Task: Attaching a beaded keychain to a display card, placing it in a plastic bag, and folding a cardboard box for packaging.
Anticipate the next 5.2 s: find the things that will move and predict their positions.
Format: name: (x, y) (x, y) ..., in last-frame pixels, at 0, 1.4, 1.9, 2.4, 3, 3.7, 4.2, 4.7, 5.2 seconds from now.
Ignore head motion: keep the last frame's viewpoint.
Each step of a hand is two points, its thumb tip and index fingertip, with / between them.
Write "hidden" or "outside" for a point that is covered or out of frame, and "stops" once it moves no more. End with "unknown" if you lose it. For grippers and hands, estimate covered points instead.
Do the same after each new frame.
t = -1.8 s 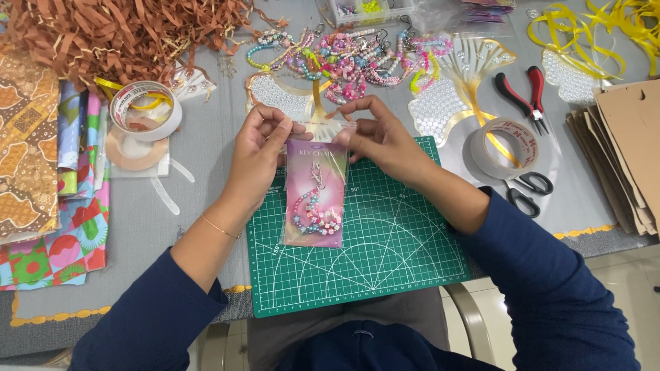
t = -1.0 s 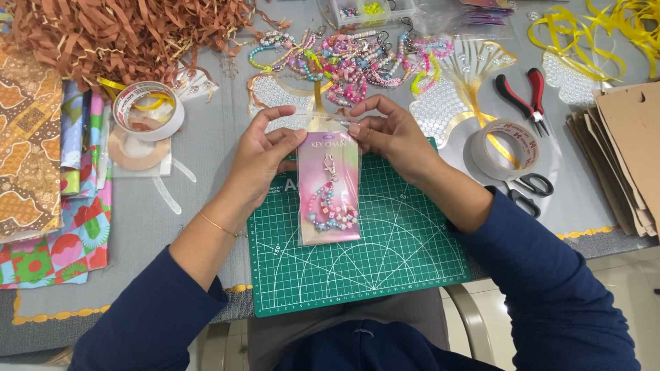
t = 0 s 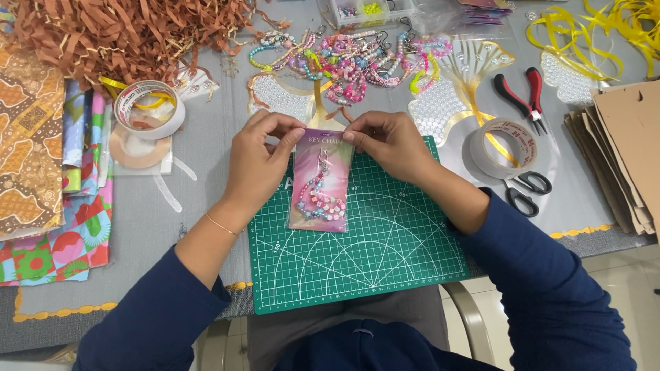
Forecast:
beaded keychain on pink card in clear bag: (321, 180) (336, 137) (353, 70) (384, 78) stops
brown foldable cardboard box: (634, 142) (634, 142) (634, 142) (634, 142) outside outside outside (332, 199) (326, 205)
right hand: (345, 136)/(344, 135) (360, 92)/(364, 103) (397, 64)/(404, 55) (490, 115)/(493, 100) outside outside outside (382, 311)/(390, 255) (390, 333)/(389, 320)

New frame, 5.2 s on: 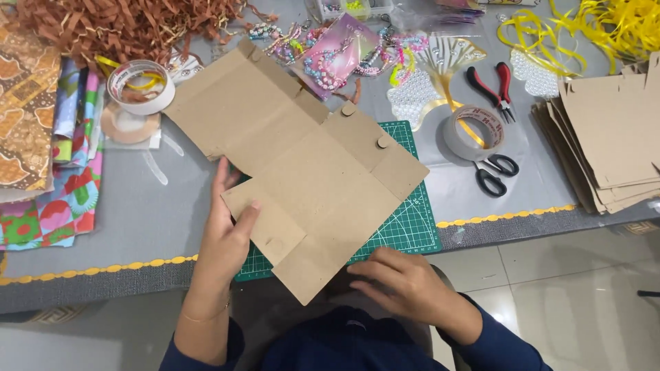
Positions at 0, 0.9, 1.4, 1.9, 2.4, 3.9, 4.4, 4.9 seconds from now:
brown foldable cardboard box: (299, 170) (347, 172) (330, 172) (331, 165) (331, 156) (333, 163) (334, 163) (329, 178)
left hand: (255, 201)/(222, 159) (269, 199)/(256, 119) (254, 203)/(231, 149) (258, 239)/(240, 243) (310, 239)/(302, 191) (323, 270)/(300, 191) (315, 277)/(296, 201) (249, 230)/(244, 231)
right hand: (354, 283)/(352, 269) (370, 238)/(366, 241) (362, 233)/(363, 233) (334, 216)/(337, 196) (330, 222)/(317, 204) (363, 267)/(370, 196) (397, 254)/(379, 216) (428, 227)/(436, 209)

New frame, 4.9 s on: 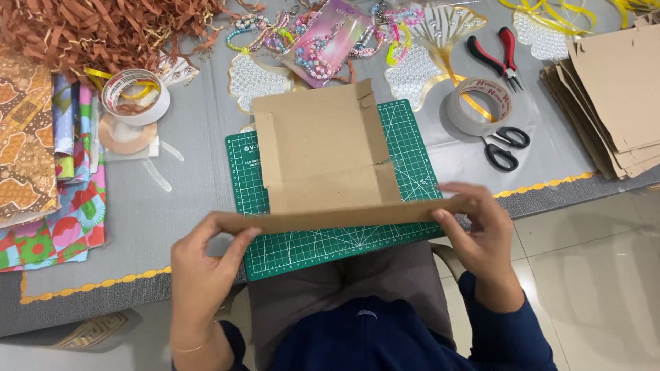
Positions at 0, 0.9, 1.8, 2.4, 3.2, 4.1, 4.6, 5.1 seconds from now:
brown foldable cardboard box: (330, 170) (331, 169) (331, 170) (325, 179) (277, 122) (296, 139) (326, 150) (335, 162)
left hand: (254, 230)/(249, 231) (272, 222)/(268, 210) (271, 204)/(241, 172) (334, 241)/(284, 179) (266, 251)/(202, 222) (277, 253)/(276, 248) (321, 251)/(315, 226) (322, 251)/(327, 258)
right hand: (436, 211)/(443, 191) (401, 209)/(399, 195) (383, 199)/(399, 149) (339, 254)/(347, 227) (330, 247)/(306, 231) (302, 244)/(284, 207) (361, 239)/(356, 237) (352, 242)/(373, 237)

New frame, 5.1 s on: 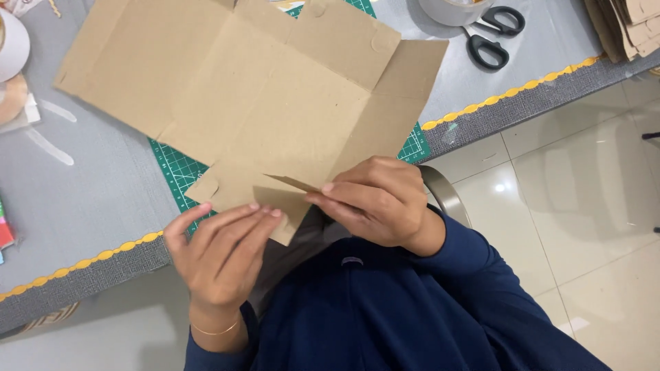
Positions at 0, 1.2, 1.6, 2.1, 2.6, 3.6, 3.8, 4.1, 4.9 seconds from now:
brown foldable cardboard box: (263, 93) (222, 111) (221, 111) (224, 109) (226, 110) (216, 107) (210, 115) (262, 110) (243, 99)
left hand: (270, 212)/(279, 219) (300, 198)/(304, 211) (294, 198)/(304, 207) (298, 200)/(297, 190) (285, 190)/(305, 193) (171, 238)/(189, 200) (241, 234)/(227, 215) (200, 205)/(220, 211) (266, 236)/(259, 245)
right hand: (306, 195)/(329, 187) (326, 199)/(324, 194) (325, 198)/(320, 200) (324, 201)/(323, 199) (312, 228)/(321, 198) (333, 199)/(335, 198) (315, 217)/(311, 215) (292, 264)/(279, 255) (304, 208)/(293, 203)

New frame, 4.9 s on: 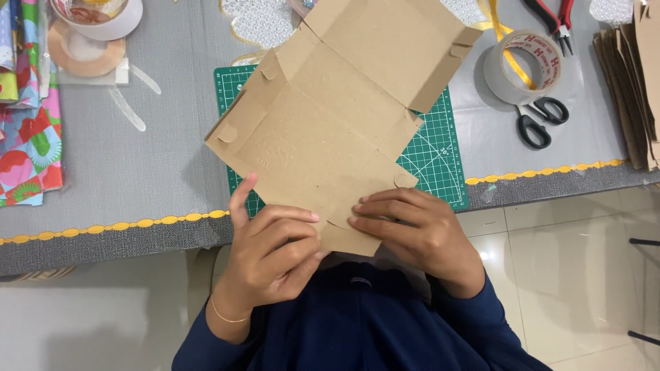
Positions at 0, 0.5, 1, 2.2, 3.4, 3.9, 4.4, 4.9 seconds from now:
brown foldable cardboard box: (338, 118) (337, 119) (339, 119) (341, 118) (323, 106) (346, 130) (346, 133) (345, 136)
left hand: (326, 244)/(315, 250) (335, 217)/(319, 226) (337, 226)/(329, 222) (342, 227)/(330, 222) (334, 189)/(333, 174) (334, 205)/(337, 223) (350, 214)/(340, 241) (344, 222)/(345, 240)
right hand: (360, 227)/(352, 220) (370, 226)/(352, 225) (353, 223)/(350, 230) (350, 215)/(350, 221) (380, 158)/(376, 159) (382, 177)/(369, 181) (362, 210)/(350, 206) (360, 202)/(343, 202)

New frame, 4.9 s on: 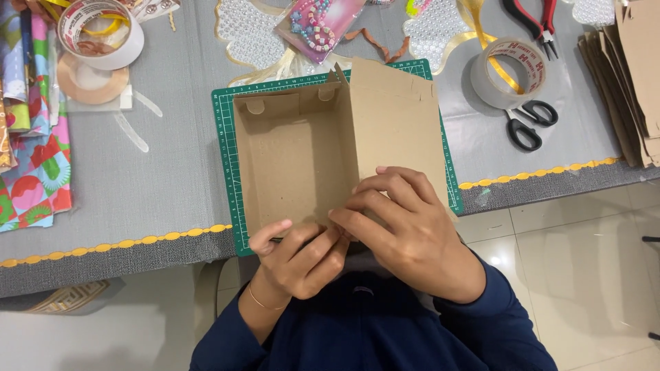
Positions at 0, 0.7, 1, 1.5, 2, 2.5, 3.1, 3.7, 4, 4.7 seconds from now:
brown foldable cardboard box: (335, 147) (353, 150) (351, 151) (348, 147) (326, 149) (326, 148) (322, 148) (323, 146) (323, 145) (315, 168)
left hand: (338, 230)/(340, 247) (342, 215)/(341, 226) (345, 215)/(344, 229) (346, 228)/(346, 239) (339, 229)/(338, 243) (338, 222)/(336, 240) (338, 216)/(335, 229) (332, 215)/(335, 222) (322, 219)/(331, 216) (200, 240)/(225, 190)
right hand: (351, 210)/(335, 210) (346, 228)/(340, 210) (379, 224)/(391, 191) (403, 189)/(403, 198) (356, 212)/(354, 209) (356, 206)/(350, 206) (348, 206)/(343, 210) (339, 229)/(342, 212) (346, 215)/(346, 211) (385, 181)/(375, 203)

